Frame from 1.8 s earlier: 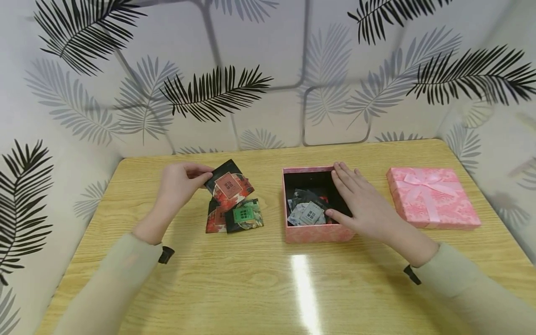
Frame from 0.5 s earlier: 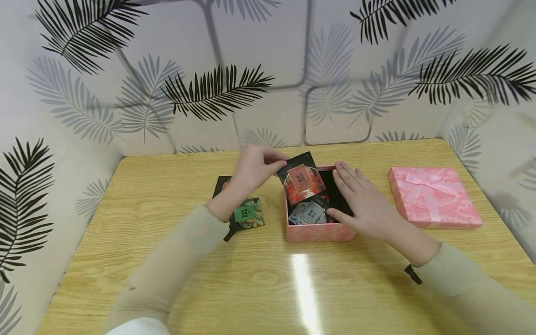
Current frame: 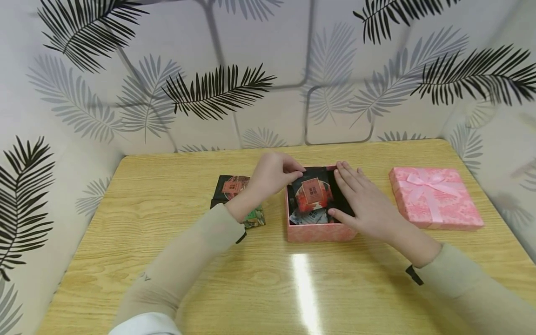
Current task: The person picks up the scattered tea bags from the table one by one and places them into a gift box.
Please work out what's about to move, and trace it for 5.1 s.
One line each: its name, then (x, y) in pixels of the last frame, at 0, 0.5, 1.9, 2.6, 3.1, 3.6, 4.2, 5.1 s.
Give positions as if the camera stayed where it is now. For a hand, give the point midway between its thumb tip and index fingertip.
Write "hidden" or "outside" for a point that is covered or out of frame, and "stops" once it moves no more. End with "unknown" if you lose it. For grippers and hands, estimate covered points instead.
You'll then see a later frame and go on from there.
black and red tea bag: (312, 191) (313, 198) (310, 212) stops
left hand: (301, 173) (308, 180) (303, 174) (278, 165) (257, 164) (240, 165) (229, 164) (231, 174)

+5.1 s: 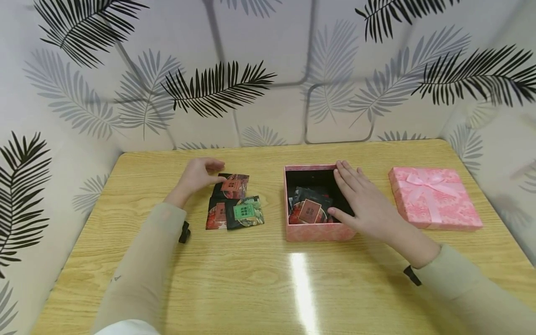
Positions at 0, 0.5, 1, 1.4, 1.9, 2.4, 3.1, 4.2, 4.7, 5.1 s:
black tea bag with orange label: (231, 186) (232, 186) (231, 186) (230, 185) (230, 183) (226, 182) (220, 180) (238, 171) (267, 170) (288, 176)
left hand: (231, 172) (233, 177) (233, 178) (233, 178) (233, 177) (228, 174) (217, 170) (226, 160) (254, 157) (276, 161)

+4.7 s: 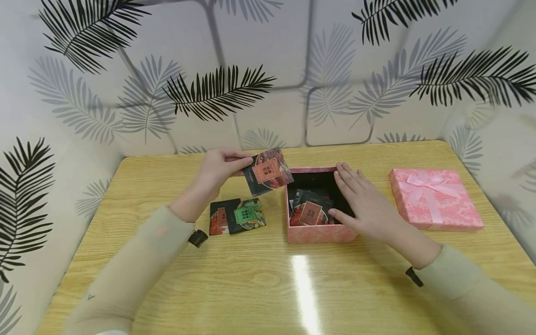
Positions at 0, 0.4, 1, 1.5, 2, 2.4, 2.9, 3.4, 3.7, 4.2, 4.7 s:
black tea bag with orange label: (267, 171) (288, 177) (308, 189) (311, 200) (314, 206) (313, 217) stops
left hand: (254, 159) (275, 162) (297, 173) (308, 183) (313, 187) (311, 186) (302, 177) (278, 169) (260, 167) (238, 171) (231, 181)

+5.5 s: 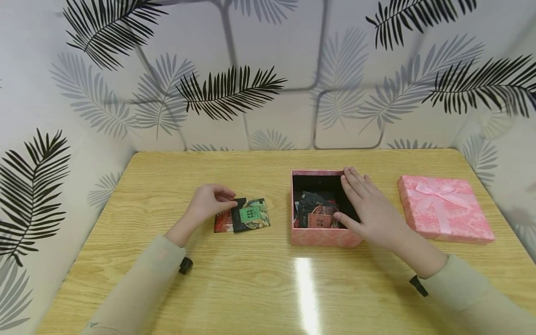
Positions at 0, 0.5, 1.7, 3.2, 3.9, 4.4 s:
black and green tea bag: (250, 214) (250, 213) (249, 212) (242, 201) (254, 187) (276, 183)
left hand: (240, 197) (244, 204) (243, 203) (232, 191) (241, 178) (260, 172)

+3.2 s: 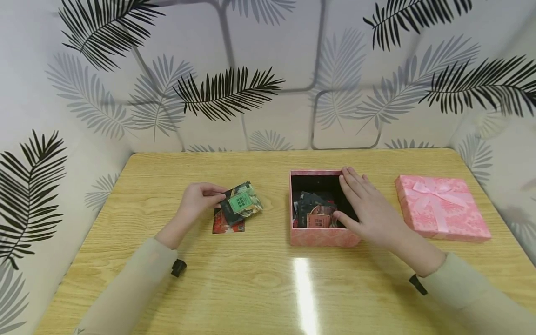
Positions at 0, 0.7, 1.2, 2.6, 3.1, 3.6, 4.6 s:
black and green tea bag: (240, 202) (253, 188) (274, 184) (315, 199) (318, 210) (316, 217) (316, 217)
left hand: (231, 192) (240, 178) (259, 173) (304, 181) (311, 188) (314, 190) (302, 178)

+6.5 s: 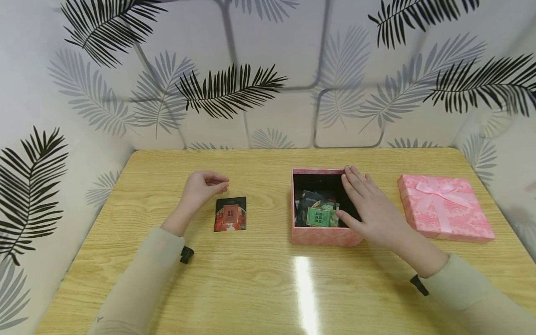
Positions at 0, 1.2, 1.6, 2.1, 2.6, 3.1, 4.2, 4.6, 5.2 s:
black and red tea bag: (230, 214) (231, 213) (231, 214) (233, 214) (233, 213) (233, 212) (234, 211) (238, 209) (247, 203)
left hand: (233, 182) (232, 201) (233, 201) (235, 203) (235, 203) (234, 201) (225, 194) (226, 194) (229, 189)

